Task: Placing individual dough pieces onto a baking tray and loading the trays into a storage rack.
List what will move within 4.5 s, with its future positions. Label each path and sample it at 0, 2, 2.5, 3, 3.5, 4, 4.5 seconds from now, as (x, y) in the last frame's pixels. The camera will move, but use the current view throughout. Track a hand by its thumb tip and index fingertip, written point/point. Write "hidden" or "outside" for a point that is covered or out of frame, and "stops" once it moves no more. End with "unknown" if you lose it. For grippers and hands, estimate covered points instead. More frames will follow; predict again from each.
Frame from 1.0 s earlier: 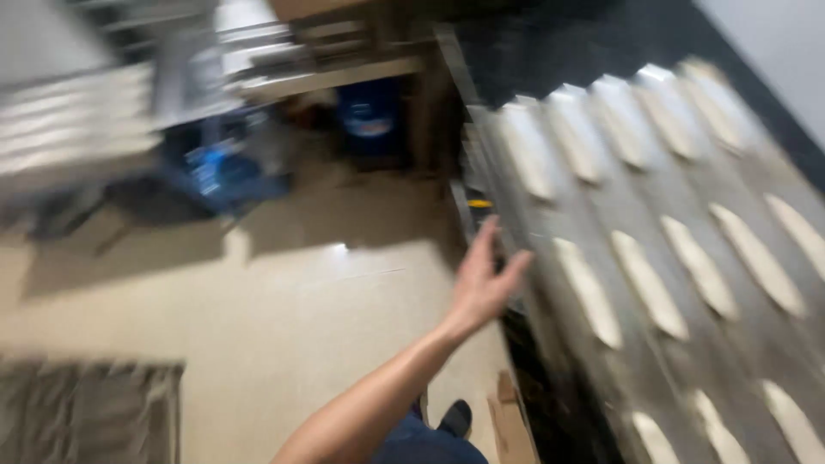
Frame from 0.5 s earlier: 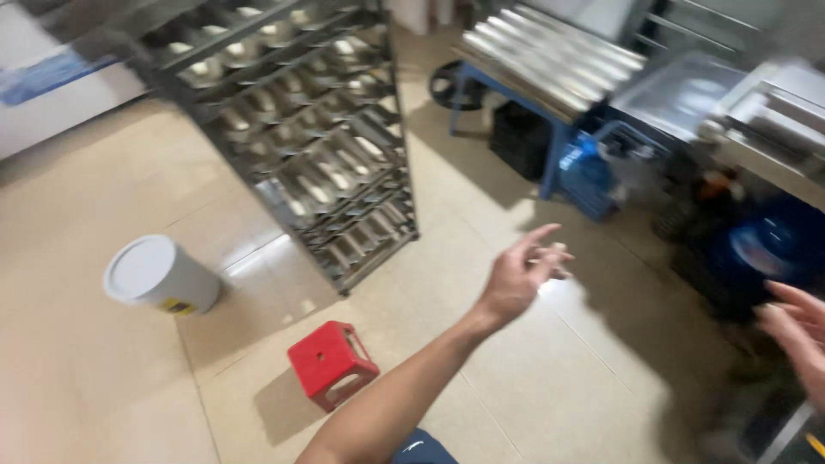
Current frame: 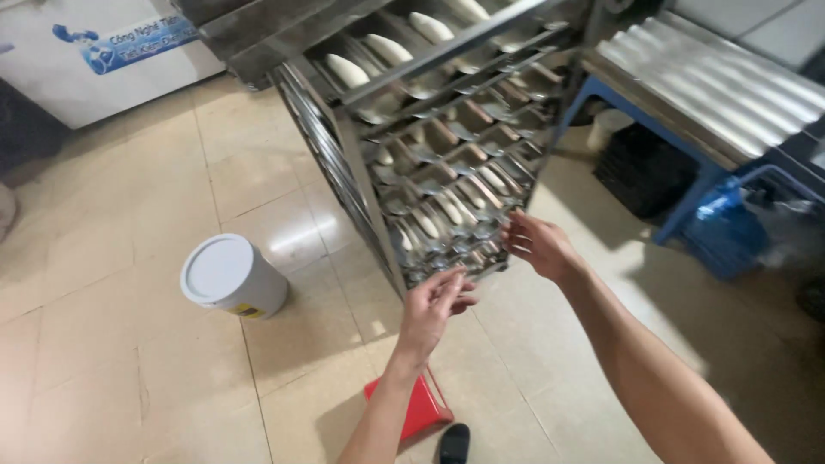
left hand: (460, 277)/(465, 266) outside outside outside outside outside outside

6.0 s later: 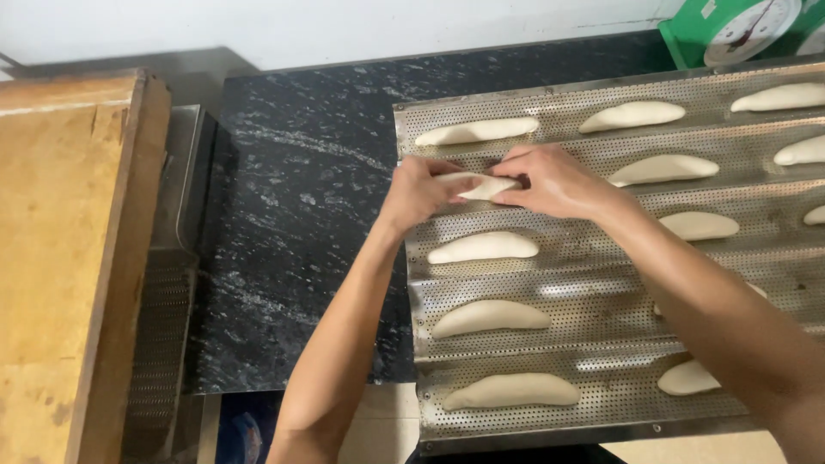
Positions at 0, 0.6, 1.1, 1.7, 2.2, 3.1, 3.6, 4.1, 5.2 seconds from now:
white dough piece: (490, 317) (490, 317) (490, 317) (490, 317) (490, 317) (459, 314) (482, 307) (492, 310) (499, 311)
left hand: (482, 183)/(471, 178) (452, 191)/(439, 184) (435, 184)/(419, 181) (500, 256)/(485, 246) (465, 245)/(457, 234) (454, 308)/(456, 313) (482, 315)/(476, 299) (448, 323)/(437, 305) (506, 402)/(507, 386)
right hand: (498, 199)/(494, 176) (535, 184)/(526, 172) (496, 215)/(492, 200) (502, 261)/(502, 235) (550, 245)/(534, 227) (463, 336)/(449, 319) (503, 330)/(494, 302) (544, 325)/(538, 299) (523, 426)/(505, 379)

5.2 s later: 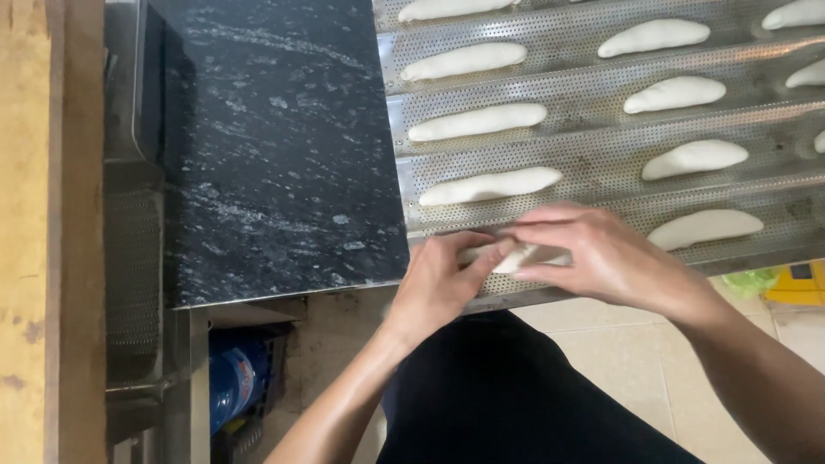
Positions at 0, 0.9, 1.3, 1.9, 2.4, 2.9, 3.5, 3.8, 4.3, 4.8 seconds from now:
white dough piece: (654, 36) (654, 36) (654, 36) (654, 36) (654, 36) (654, 36) (625, 44) (676, 27) (685, 15) (672, 26)
left hand: (508, 250)/(505, 246) (460, 267)/(447, 258) (486, 233)/(481, 232) outside outside outside outside/(626, 12) (716, 4)/(680, 20) (670, 7)/outside (623, 38)/(612, 36)
right hand: (521, 281)/(502, 241) (571, 255)/(561, 235) (638, 143)/(629, 121) (595, 3)/outside outside outside (655, 42)/(639, 30) (714, 26)/outside (749, 9)/outside (748, 19)/(735, 7)

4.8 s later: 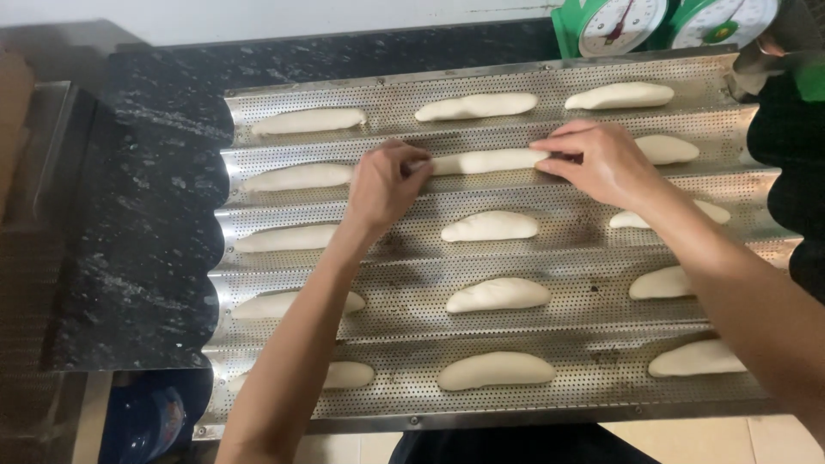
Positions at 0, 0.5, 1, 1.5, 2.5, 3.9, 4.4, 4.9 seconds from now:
white dough piece: (490, 227) (476, 226) (492, 208) (485, 221) (478, 228) stops
white dough piece: (496, 371) (496, 371) (496, 371) (496, 371) (496, 371) (496, 371) (496, 371) (455, 370)
left hand: (434, 169)/(431, 163) (476, 202)/(468, 216) (496, 211)/(483, 202) (440, 225)/(436, 212) (447, 262)/(449, 263) (431, 300)/(432, 292) (433, 298)/(434, 291) (451, 365)/(454, 358)
right hand: (539, 167)/(533, 152) (473, 243)/(470, 229) (523, 227)/(512, 197) (549, 225)/(535, 210) (493, 288)/(478, 276) (559, 299)/(554, 271) (559, 301)/(552, 282) (463, 397)/(457, 378)

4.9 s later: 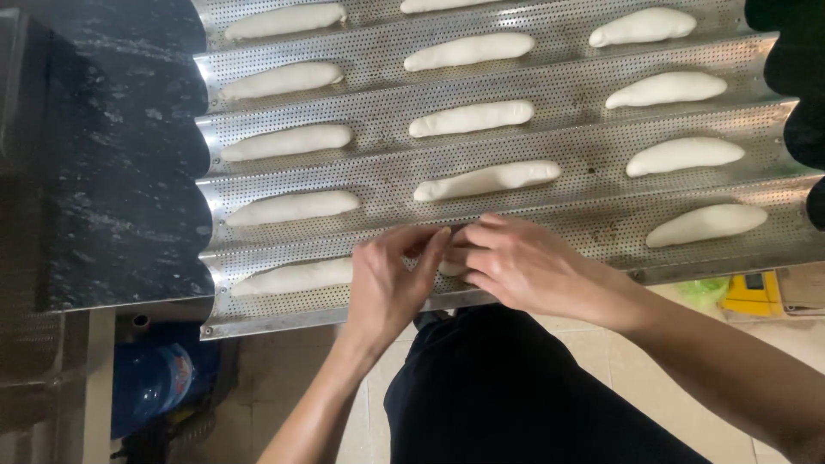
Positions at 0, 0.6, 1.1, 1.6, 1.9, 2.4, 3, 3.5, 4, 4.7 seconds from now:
white dough piece: (454, 262) (493, 240) (488, 252) stops
white dough piece: (642, 27) (642, 27) (642, 27) (642, 27) (642, 27) (642, 27) (642, 27) (642, 27) (642, 27) (660, 21)
left hand: (451, 236)/(453, 233) (491, 251)/(480, 232) (429, 262)/(422, 249) (438, 256)/(427, 239) (584, 102)/(567, 115) outside outside outside outside outside/(660, 14)
right hand: (464, 278)/(456, 262) (532, 256)/(509, 221) (557, 253)/(553, 229) (573, 253)/(559, 229) (650, 45)/(643, 28) outside outside outside outside (714, 12)/outside

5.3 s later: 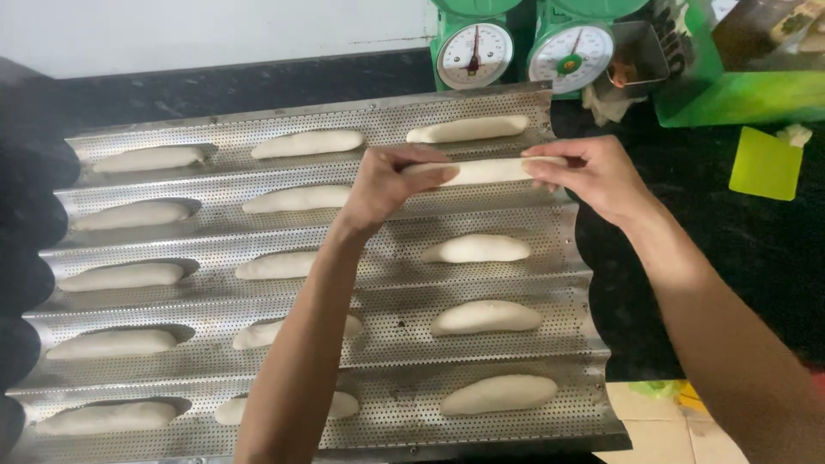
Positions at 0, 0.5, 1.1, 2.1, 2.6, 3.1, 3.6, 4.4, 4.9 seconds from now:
white dough piece: (483, 170) (452, 187) (475, 170) (477, 183) stops
white dough piece: (477, 249) (477, 249) (477, 249) (477, 249) (462, 247) (487, 224) (499, 242) (483, 253) (483, 253)
left hand: (458, 177)/(452, 155) (430, 182)/(429, 171) (435, 172)/(435, 158) (421, 188)/(419, 179) (448, 221)/(454, 247) (486, 225)/(476, 197) (438, 247)/(444, 236) (427, 286)/(429, 283) (485, 313)/(470, 314)
right hand: (533, 173)/(531, 152) (533, 174)/(528, 162) (532, 174)/(524, 155) (542, 179)/(534, 164) (453, 256)/(443, 238) (509, 236)/(496, 218) (551, 246)/(543, 228) (492, 300)/(483, 280) (490, 342)/(481, 299)

